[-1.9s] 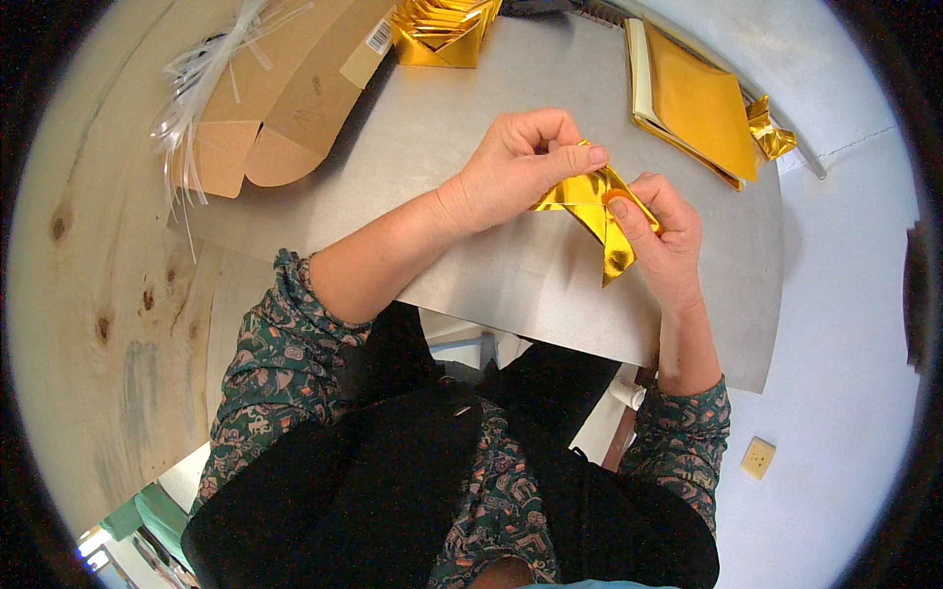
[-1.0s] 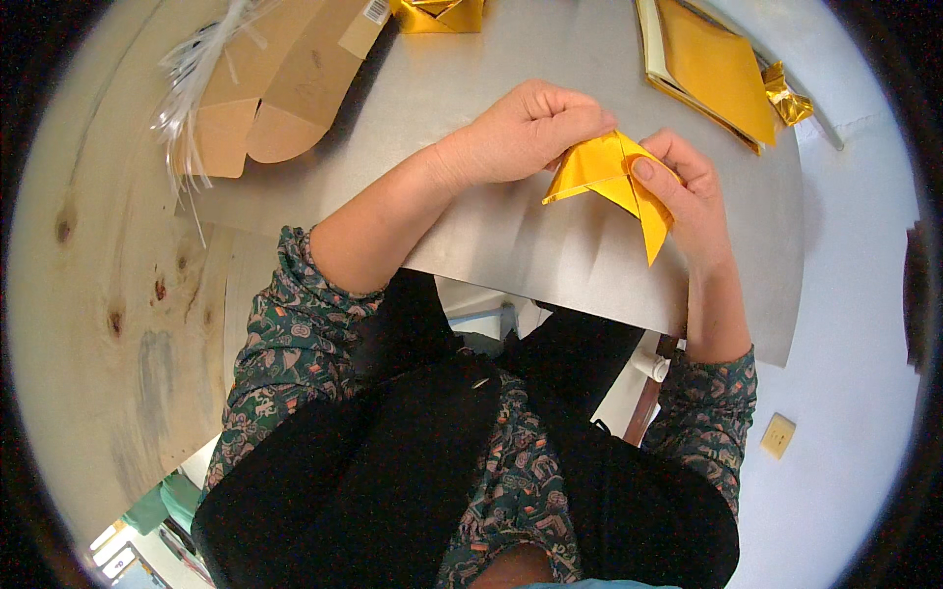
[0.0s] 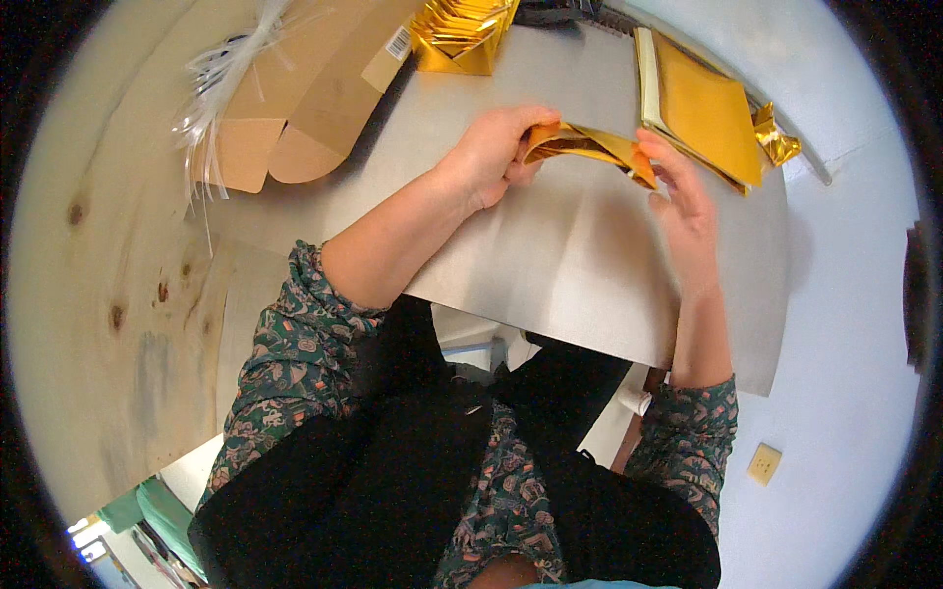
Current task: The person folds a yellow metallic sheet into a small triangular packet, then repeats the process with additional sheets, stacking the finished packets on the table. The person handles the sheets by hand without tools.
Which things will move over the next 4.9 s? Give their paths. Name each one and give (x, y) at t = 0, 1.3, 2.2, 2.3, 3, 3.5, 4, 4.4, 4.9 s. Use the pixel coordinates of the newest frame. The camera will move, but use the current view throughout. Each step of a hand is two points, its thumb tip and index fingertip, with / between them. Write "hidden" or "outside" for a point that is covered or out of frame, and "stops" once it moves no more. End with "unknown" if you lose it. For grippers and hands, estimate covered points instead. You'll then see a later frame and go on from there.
folded gold foil paper packet: (589, 144) (569, 142) (508, 78) (497, 71) (496, 78) (496, 74) (493, 74) stops
left hand: (554, 108)/(554, 136) (566, 131)/(598, 158) (428, 70)/(426, 60) (430, 71)/(428, 63) (455, 69)/(449, 76) (452, 62)/(447, 78) stops
right hand: (646, 190)/(640, 147) (642, 170)/(632, 146) (544, 84)/(541, 92) (532, 76)/(531, 81) (536, 77)/(534, 76) (543, 73)/(542, 78) (545, 73)/(541, 80) (542, 71)/(535, 82) (537, 73)/(532, 82)

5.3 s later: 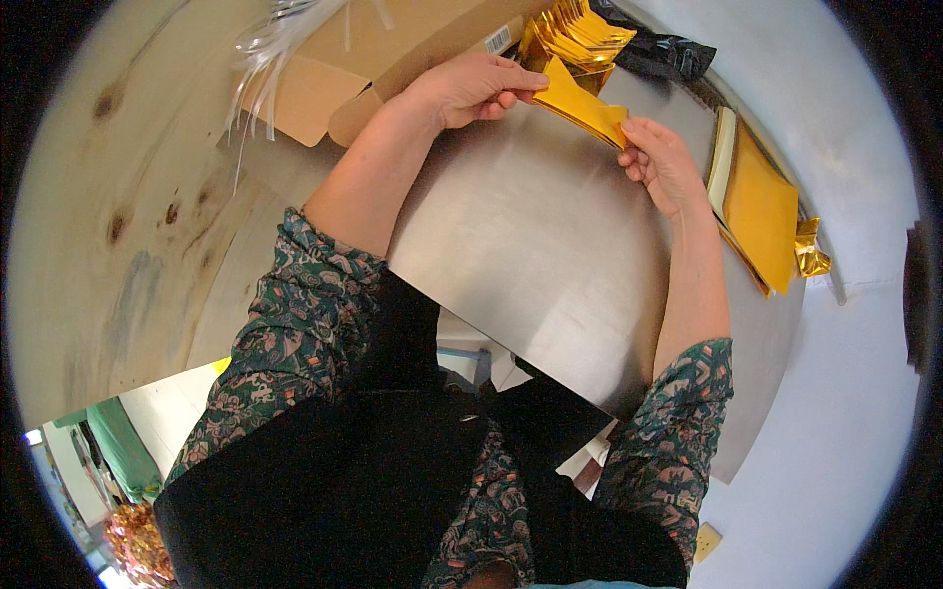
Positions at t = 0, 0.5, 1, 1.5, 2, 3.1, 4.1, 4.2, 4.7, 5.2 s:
folded gold foil paper packet: (581, 106) (577, 105) (573, 94) (564, 90) (603, 109) (652, 193) (708, 173) (693, 191) (705, 258) (704, 258)
left hand: (543, 78)/(541, 88) (542, 78)/(533, 92) (537, 71)/(532, 70) (528, 75)/(516, 57) (568, 75)/(569, 74) (675, 163)/(648, 176) (663, 171)/(665, 164) (656, 183)/(654, 176) (665, 222)/(684, 231) (669, 227)/(678, 233)
right hand: (625, 121)/(618, 126) (629, 120)/(618, 125) (607, 114)/(606, 111) (591, 105)/(602, 96) (624, 137)/(633, 135) (642, 223)/(646, 224) (722, 239)/(730, 229) (750, 244)/(759, 233) (753, 269)/(753, 256) (747, 276)/(748, 267)

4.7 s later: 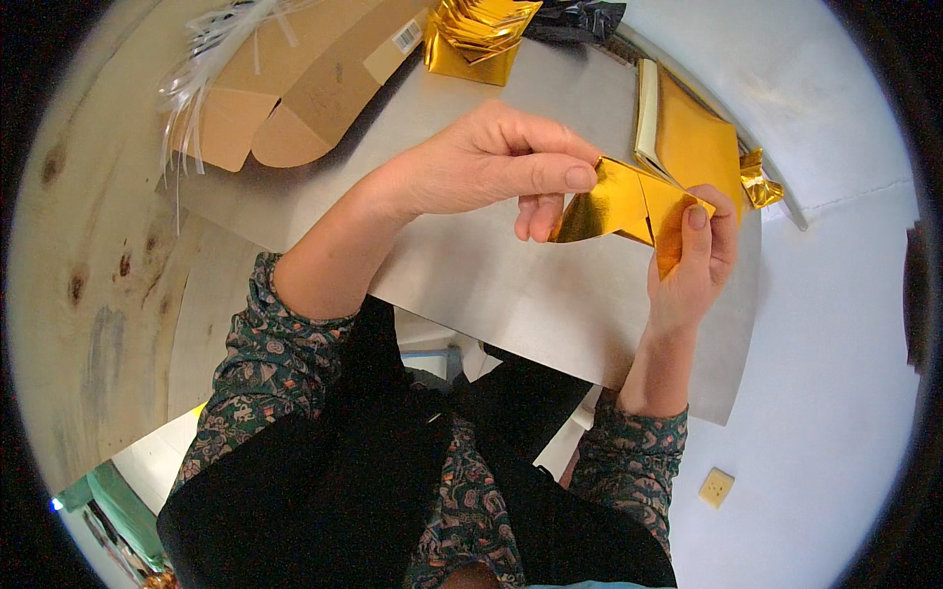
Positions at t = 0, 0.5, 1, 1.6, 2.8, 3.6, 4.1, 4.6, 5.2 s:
folded gold foil paper packet: (634, 205) (632, 205) (633, 201) (625, 190) (592, 230) (599, 255) (592, 201) (586, 200) (575, 153)
left hand: (579, 176)/(605, 182) (584, 181)/(598, 185) (585, 172)/(595, 185) (590, 153)/(582, 173) (586, 196)/(558, 203) (601, 222)/(569, 217) (575, 162)/(551, 172) (580, 157)/(564, 184) (547, 114)/(547, 144)
right hand: (690, 207)/(688, 193) (684, 214)/(685, 206) (683, 217)/(681, 209) (673, 214)/(674, 203) (607, 199)/(612, 187) (607, 202)/(605, 203) (615, 187)/(611, 184) (615, 189)/(611, 188) (624, 191)/(622, 164)

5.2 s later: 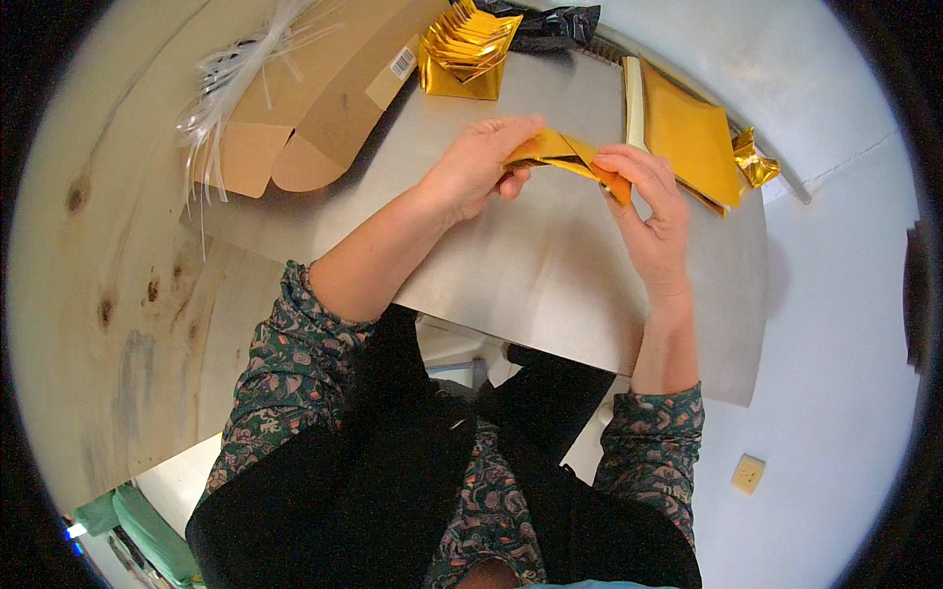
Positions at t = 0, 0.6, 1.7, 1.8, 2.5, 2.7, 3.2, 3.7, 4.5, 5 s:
folded gold foil paper packet: (567, 153) (578, 160) (509, 103) (496, 96) (488, 96) (488, 91) (487, 90) (483, 95) (476, 93) (496, 90)
left hand: (536, 121)/(541, 148) (555, 121)/(561, 152) (430, 89)/(427, 75) (432, 88)/(428, 75) (449, 94)/(442, 99) (452, 89)/(447, 100) (449, 87)/(446, 100) (446, 91)/(443, 103) (435, 86)/(427, 77) (450, 74)/(428, 68)
right hand: (617, 182)/(611, 156) (626, 165)/(613, 181) (544, 114)/(542, 117) (531, 98)/(531, 101) (523, 91)/(525, 87) (529, 88)/(528, 88) (532, 84)/(529, 89) (528, 84)/(526, 91) (506, 96)/(511, 94) (525, 105)/(527, 107)

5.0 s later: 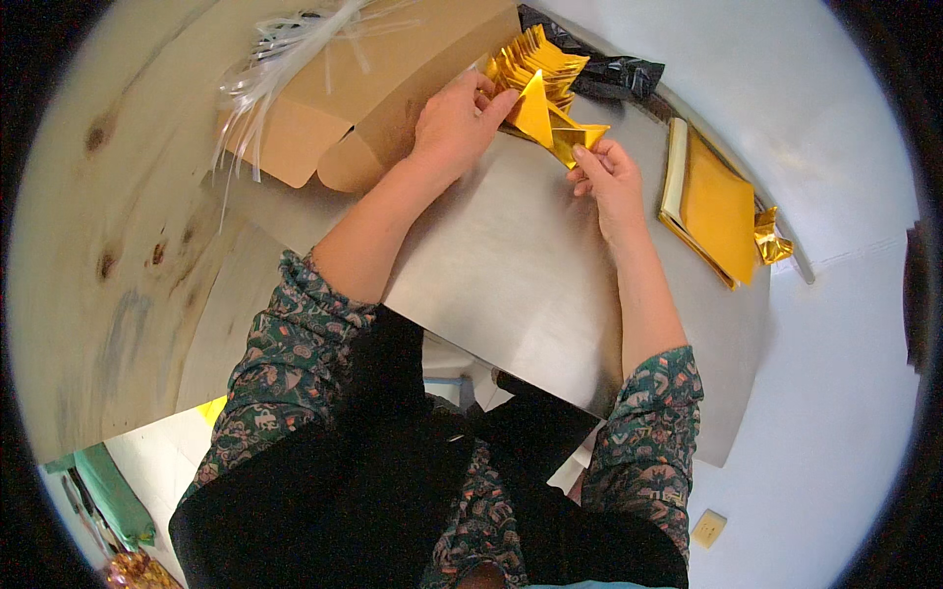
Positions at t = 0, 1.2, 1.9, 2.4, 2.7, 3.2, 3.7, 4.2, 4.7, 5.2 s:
folded gold foil paper packet: (551, 127) (610, 207) (677, 220) (662, 195) (645, 230) (649, 249) stops
left hand: (511, 100)/(489, 88) (637, 178)/(621, 182) (635, 231)/(655, 205) (625, 191)/(624, 179) (621, 212)/(624, 205) (635, 223)/(641, 228) (635, 226)/(640, 227) (634, 227)/(635, 228) (635, 224)/(636, 228) (637, 219)/(635, 226)
right hand: (576, 148)/(577, 150) (597, 237)/(605, 233) (680, 240)/(673, 227) (662, 229)/(659, 221) (666, 243)/(674, 223) (671, 252)/(673, 236) stops

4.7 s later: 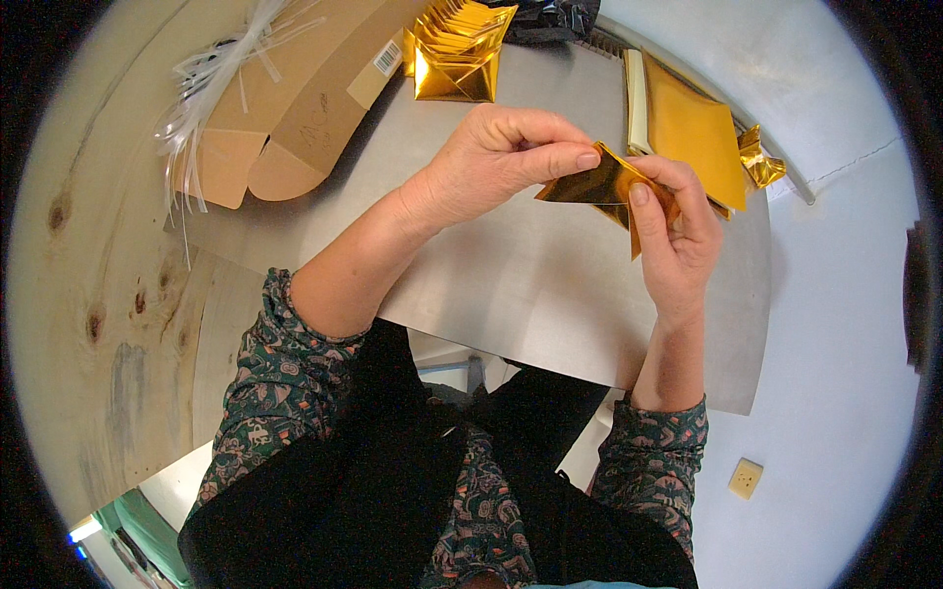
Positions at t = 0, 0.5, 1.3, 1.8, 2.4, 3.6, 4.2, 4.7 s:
left hand: (586, 160)/(591, 166) (587, 155)/(589, 164) (588, 154)/(591, 165) (586, 151)/(587, 163) (576, 149)/(572, 155) (580, 151)/(583, 150) (585, 161)/(586, 165) (585, 162)/(589, 170)
right hand: (634, 185)/(633, 169) (631, 185)/(631, 166) (631, 184)/(631, 165) (627, 180)/(629, 161) (595, 141)/(589, 133) (599, 141)/(598, 131) (606, 144)/(605, 143) (611, 139)/(605, 139)

